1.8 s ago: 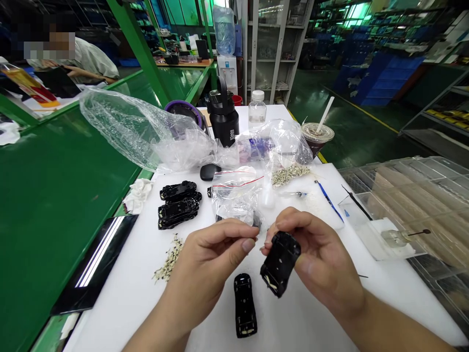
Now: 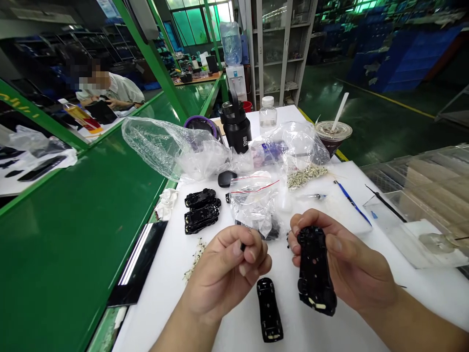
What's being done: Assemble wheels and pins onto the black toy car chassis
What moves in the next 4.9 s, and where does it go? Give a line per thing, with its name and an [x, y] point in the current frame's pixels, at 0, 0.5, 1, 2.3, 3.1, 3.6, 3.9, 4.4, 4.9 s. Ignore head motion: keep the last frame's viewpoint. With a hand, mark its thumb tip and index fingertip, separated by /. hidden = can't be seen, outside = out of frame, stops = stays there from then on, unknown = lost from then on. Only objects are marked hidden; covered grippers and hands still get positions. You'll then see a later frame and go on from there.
black toy car chassis: [315, 270] [318, 277] [317, 277] [310, 290] [315, 292] [317, 287] stops
small black pin part: [243, 246] [265, 243] [267, 251] [283, 262] [282, 264] [270, 250] [249, 233] [259, 244] [260, 245]
left hand: [251, 250]/[249, 248] [266, 240]/[271, 242] [272, 252]/[271, 249] [283, 267]/[283, 263] [276, 275]/[272, 242] [271, 251]/[271, 244] [248, 231]/[252, 233] [263, 249]/[259, 230] [266, 252]/[261, 240]
right hand: [325, 236]/[306, 226] [323, 243]/[302, 232] [327, 242]/[305, 234] [329, 268]/[300, 246] [323, 263]/[296, 250] [321, 253]/[297, 246] stops

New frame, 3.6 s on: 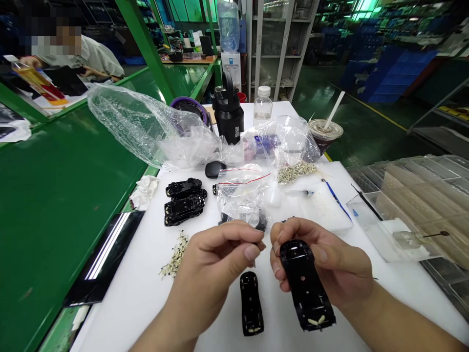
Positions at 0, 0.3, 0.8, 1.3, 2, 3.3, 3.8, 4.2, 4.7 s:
black toy car chassis: [306, 285] [306, 283] [305, 284] [305, 283] [305, 282] [297, 277] [295, 280] [287, 283] [289, 275]
small black pin part: [258, 245] [236, 227] [246, 239] [248, 240] [239, 241] [269, 246] [270, 247] [269, 250] [268, 256]
left hand: [258, 246]/[259, 239] [235, 225]/[239, 227] [250, 244]/[247, 224] [253, 248]/[249, 234] [240, 246]/[239, 237] [260, 251]/[267, 244] [258, 255]/[267, 249] [254, 255]/[266, 256] [258, 262]/[260, 267]
right hand: [311, 249]/[287, 242] [311, 250]/[287, 243] [310, 248]/[287, 240] [311, 249]/[286, 239] [313, 252]/[287, 242] [305, 243]/[292, 234] [305, 248]/[292, 234] [304, 270]/[291, 240] [302, 275]/[289, 241]

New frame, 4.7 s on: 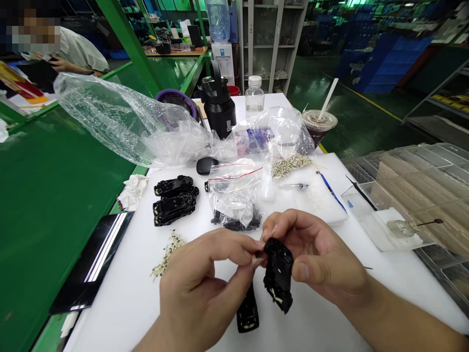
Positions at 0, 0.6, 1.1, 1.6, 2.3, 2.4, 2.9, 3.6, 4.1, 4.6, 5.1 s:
black toy car chassis: [278, 274] [275, 269] [274, 269] [276, 269] [278, 269] [278, 270] [275, 267] [274, 272] [271, 280] [277, 261] [276, 274]
small black pin part: [259, 254] [258, 247] [261, 244] [255, 240] [245, 243] [244, 242] [245, 227] [248, 231] [245, 230] [251, 235] [260, 245]
left hand: [249, 261]/[249, 267] [249, 250]/[246, 260] [251, 248]/[264, 242] [245, 244]/[253, 240] [244, 242]/[241, 242] [242, 242]/[240, 240] [239, 228]/[246, 222] [244, 232]/[251, 231] [238, 232]/[244, 232] [243, 236]/[251, 237] [248, 244]/[263, 243]
right hand: [292, 274]/[279, 238] [289, 267]/[275, 235] [285, 265]/[274, 233] [285, 258]/[273, 233] [287, 260]/[274, 235] [288, 259]/[275, 235] [277, 254]/[268, 230] [279, 264]/[266, 239] [274, 295]/[265, 256] [284, 236]/[269, 218] [286, 243]/[273, 225]

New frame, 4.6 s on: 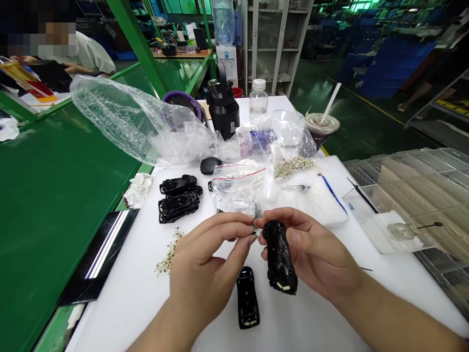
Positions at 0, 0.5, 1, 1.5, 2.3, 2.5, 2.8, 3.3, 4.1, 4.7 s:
black toy car chassis: [279, 257] [279, 269] [279, 275] [277, 274] [282, 278] [282, 278] [283, 281] [284, 281] [286, 277] [281, 275]
small black pin part: [254, 233] [263, 242] [264, 246] [260, 242] [252, 247] [254, 244] [257, 246] [259, 247] [263, 248] [263, 245]
left hand: [246, 233]/[255, 234] [252, 241]/[266, 240] [257, 241]/[268, 244] [252, 242]/[262, 244] [252, 247]/[246, 249] [251, 245]/[257, 245] [256, 248]/[262, 243] [254, 247]/[262, 243] [258, 248]/[265, 248] [258, 243]/[264, 245]
right hand: [286, 233]/[272, 216] [288, 240]/[276, 223] [291, 254]/[279, 230] [292, 254]/[279, 229] [296, 261]/[281, 234] [296, 262]/[281, 233] [297, 264]/[284, 235] [295, 261]/[284, 235] [297, 250]/[277, 226] [290, 256]/[274, 229]

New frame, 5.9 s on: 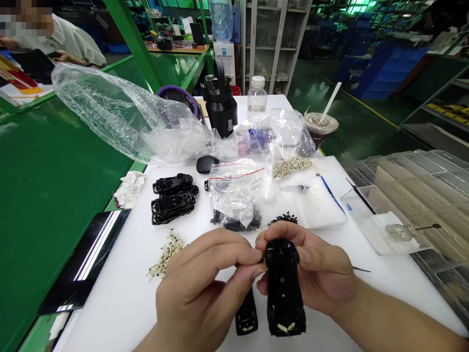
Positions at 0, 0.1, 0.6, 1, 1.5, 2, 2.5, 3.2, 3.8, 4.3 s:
black toy car chassis: [284, 287] [284, 288] [286, 285] [290, 281] [290, 273] [289, 273] [288, 274] [285, 273] [278, 282] [271, 284]
small black pin part: [262, 261] [262, 261] [265, 263] [259, 252] [250, 229] [251, 234] [257, 243] [263, 258] [262, 242] [263, 244]
left hand: [254, 261]/[260, 264] [255, 262]/[259, 265] [258, 263]/[262, 263] [255, 250]/[262, 253] [252, 228]/[257, 240] [250, 231]/[255, 248] [245, 244]/[257, 246] [250, 257]/[266, 258] [250, 244]/[264, 243] [250, 246]/[262, 248]
right hand: [297, 254]/[277, 239] [296, 251]/[275, 240] [290, 247]/[271, 235] [290, 240]/[273, 230] [287, 235]/[275, 230] [286, 233]/[270, 233] [292, 240]/[272, 234] [306, 261]/[275, 238] [291, 244]/[277, 233] [296, 259]/[282, 237]

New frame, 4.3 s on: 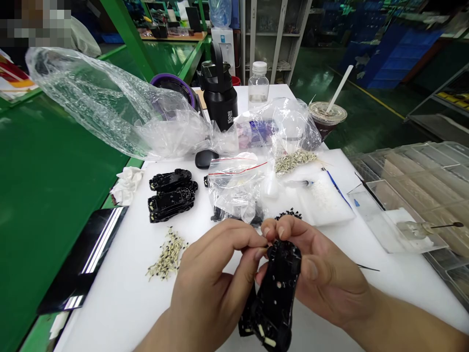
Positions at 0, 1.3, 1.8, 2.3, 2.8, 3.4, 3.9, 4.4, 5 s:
black toy car chassis: [278, 295] [287, 278] [285, 271] [278, 278] [276, 281] [279, 291] [281, 292] [282, 294] [283, 295]
small black pin part: [267, 245] [246, 241] [256, 243] [260, 244] [258, 245] [259, 254] [264, 250] stops
left hand: [252, 247]/[265, 251] [237, 243]/[244, 249] [244, 245]/[250, 251] [246, 246]/[259, 247] [246, 248]/[255, 248] [247, 249]/[260, 259] [250, 247]/[252, 237] [255, 245]/[250, 236] [259, 246]/[253, 235]
right hand: [305, 267]/[288, 240] [312, 247]/[288, 224] [308, 237]/[287, 219] [309, 251]/[288, 226] [307, 254]/[289, 230] [306, 256]/[284, 235] [306, 252]/[283, 236] [306, 252]/[285, 236] [303, 257]/[280, 239]

